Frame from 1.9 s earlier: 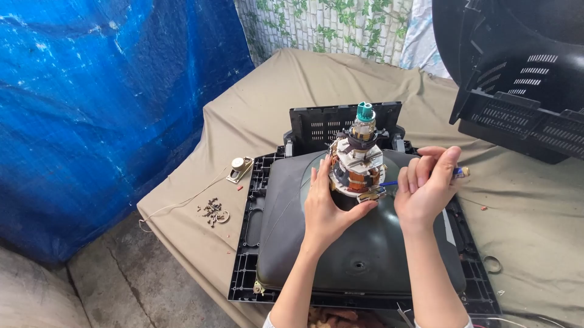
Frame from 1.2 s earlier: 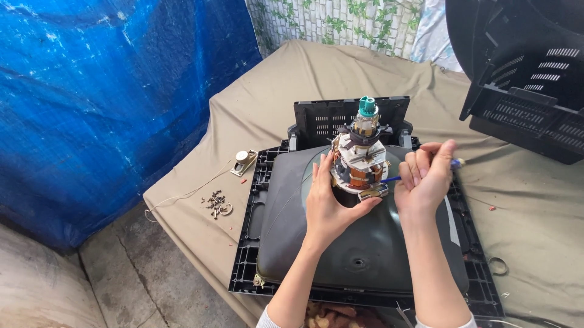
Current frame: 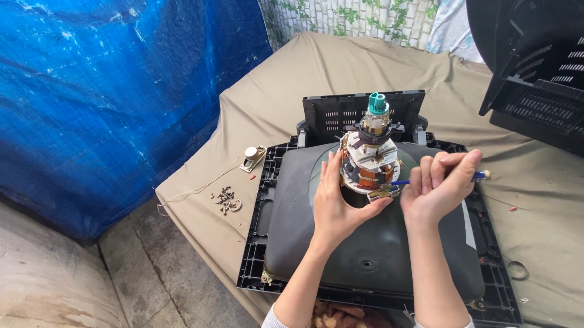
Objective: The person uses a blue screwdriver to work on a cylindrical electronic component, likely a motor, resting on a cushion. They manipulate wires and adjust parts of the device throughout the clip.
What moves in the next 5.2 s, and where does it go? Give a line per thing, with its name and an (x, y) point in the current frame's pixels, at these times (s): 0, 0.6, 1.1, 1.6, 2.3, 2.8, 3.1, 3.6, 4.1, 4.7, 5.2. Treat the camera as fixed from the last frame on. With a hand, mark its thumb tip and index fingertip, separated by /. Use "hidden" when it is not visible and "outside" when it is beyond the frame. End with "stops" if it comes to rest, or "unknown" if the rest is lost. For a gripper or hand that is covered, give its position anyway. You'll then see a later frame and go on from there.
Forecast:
blue screwdriver: (435, 179) (425, 161) (441, 188) (429, 178) (429, 177) (429, 191) (424, 203) (406, 208) (405, 209) (392, 214) (408, 183)
right hand: (481, 155)/(447, 168) (450, 121)/(427, 144) (493, 167)/(456, 177) (456, 144)/(428, 167) (460, 139)/(421, 162) (450, 166)/(427, 184) (485, 198)/(435, 191) (458, 215)/(418, 212) (450, 214)/(414, 215) (425, 224)/(397, 220) (454, 165)/(427, 178)

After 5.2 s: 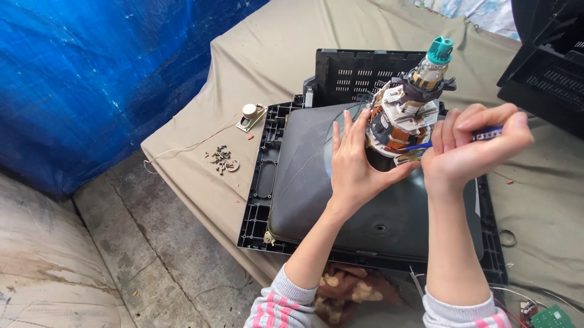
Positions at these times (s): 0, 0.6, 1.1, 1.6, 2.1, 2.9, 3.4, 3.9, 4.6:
blue screwdriver: (459, 139) (450, 170) (449, 167) (455, 135) (451, 133) (452, 168) (443, 182) (440, 185) (435, 167)
left hand: (415, 168)/(365, 111) (414, 169)/(368, 114) (411, 164)/(367, 110) (413, 164)/(368, 108) (415, 163)/(370, 106) (410, 160)/(370, 105) (407, 160)/(364, 105) (405, 160)/(365, 107) (401, 157)/(358, 108)
right hand: (522, 119)/(482, 134) (503, 163)/(462, 171) (521, 181)/(458, 176) (535, 118)/(476, 132) (521, 112)/(474, 124) (517, 195)/(463, 200) (461, 204)/(467, 206) (479, 208)/(469, 205) (486, 179)/(481, 166)

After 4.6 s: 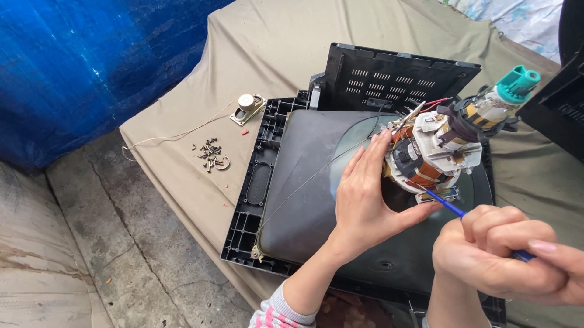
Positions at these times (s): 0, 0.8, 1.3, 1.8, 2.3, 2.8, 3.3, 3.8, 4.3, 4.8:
blue screwdriver: (484, 229) (517, 241) (513, 199) (511, 184) (509, 185) (522, 187) (529, 198) (537, 228) (480, 250) (504, 274)
left hand: (435, 204)/(384, 134) (442, 208)/(392, 135) (446, 203)/(395, 131) (448, 202)/(401, 132) (451, 205)/(409, 134) (453, 205)/(411, 134) (453, 206)/(413, 134) (458, 210)/(417, 139) (459, 223)/(412, 143) (451, 205)/(417, 139)
right hand: (563, 263)/(556, 244) outside/(557, 268) outside/(556, 199) (580, 161)/(561, 181) (570, 159)/(557, 178) outside/(571, 186) outside/(580, 203) outside/(581, 241) (502, 272)/(485, 273) (503, 277)/(494, 275)

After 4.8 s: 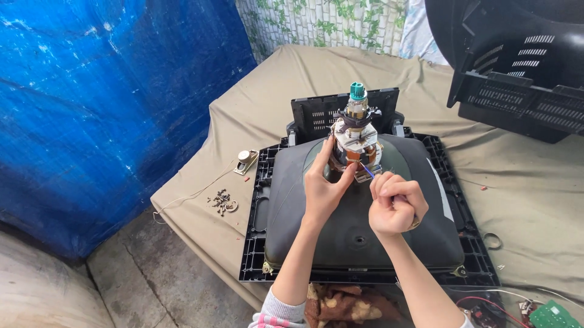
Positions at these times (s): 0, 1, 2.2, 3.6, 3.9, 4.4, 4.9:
blue screwdriver: (388, 193) (399, 189) (370, 200) (393, 186) (383, 190) (400, 183) (410, 166)
right hand: (389, 196)/(382, 195) (390, 173)/(380, 176) (364, 184)/(359, 182) (380, 170)/(375, 173) (368, 173)/(367, 174) (385, 169)/(380, 169) (392, 154)/(384, 161)

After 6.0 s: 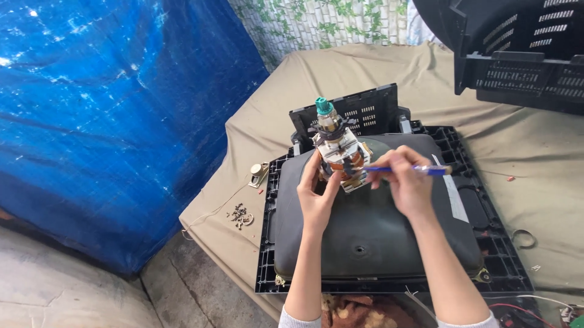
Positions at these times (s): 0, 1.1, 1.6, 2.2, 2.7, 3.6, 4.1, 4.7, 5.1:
blue screwdriver: (401, 169) (388, 179) (390, 178) (388, 179) (387, 166) (387, 173) (381, 179) (379, 174) (377, 181)
left hand: (343, 174)/(320, 148) (344, 170)/(320, 147) (343, 171)/(321, 148) (344, 170)/(321, 147) (345, 169)/(321, 147) (339, 169)/(318, 148) (346, 171)/(319, 148) (322, 176)/(309, 174) (317, 180)/(310, 176)
right hand: (394, 154)/(383, 168) (371, 168)/(371, 183) (378, 164)/(372, 175) (366, 168)/(376, 191) (365, 155)/(378, 180) (367, 157)/(379, 181) (358, 167)/(372, 189) (368, 156)/(375, 181) (370, 166)/(367, 180)

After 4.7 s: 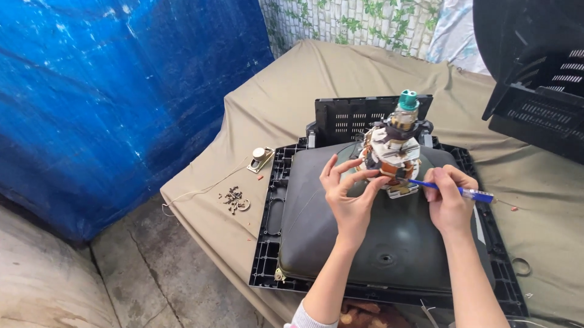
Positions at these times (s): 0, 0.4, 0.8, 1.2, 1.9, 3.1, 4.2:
blue screwdriver: (444, 188) (443, 195) (442, 197) (442, 196) (431, 194) (437, 193) (435, 192)
left hand: (390, 178)/(375, 172) (381, 180)/(376, 174) (381, 180)/(378, 178) (367, 179)/(370, 175) (384, 184)/(375, 177) (380, 173)/(371, 174) (398, 172)/(363, 149)
right hand: (437, 166)/(436, 194) (437, 177)/(431, 191) (434, 180)/(429, 193) (437, 180)/(429, 193) (418, 187)/(424, 194) (433, 176)/(428, 196) (413, 174)/(421, 187)

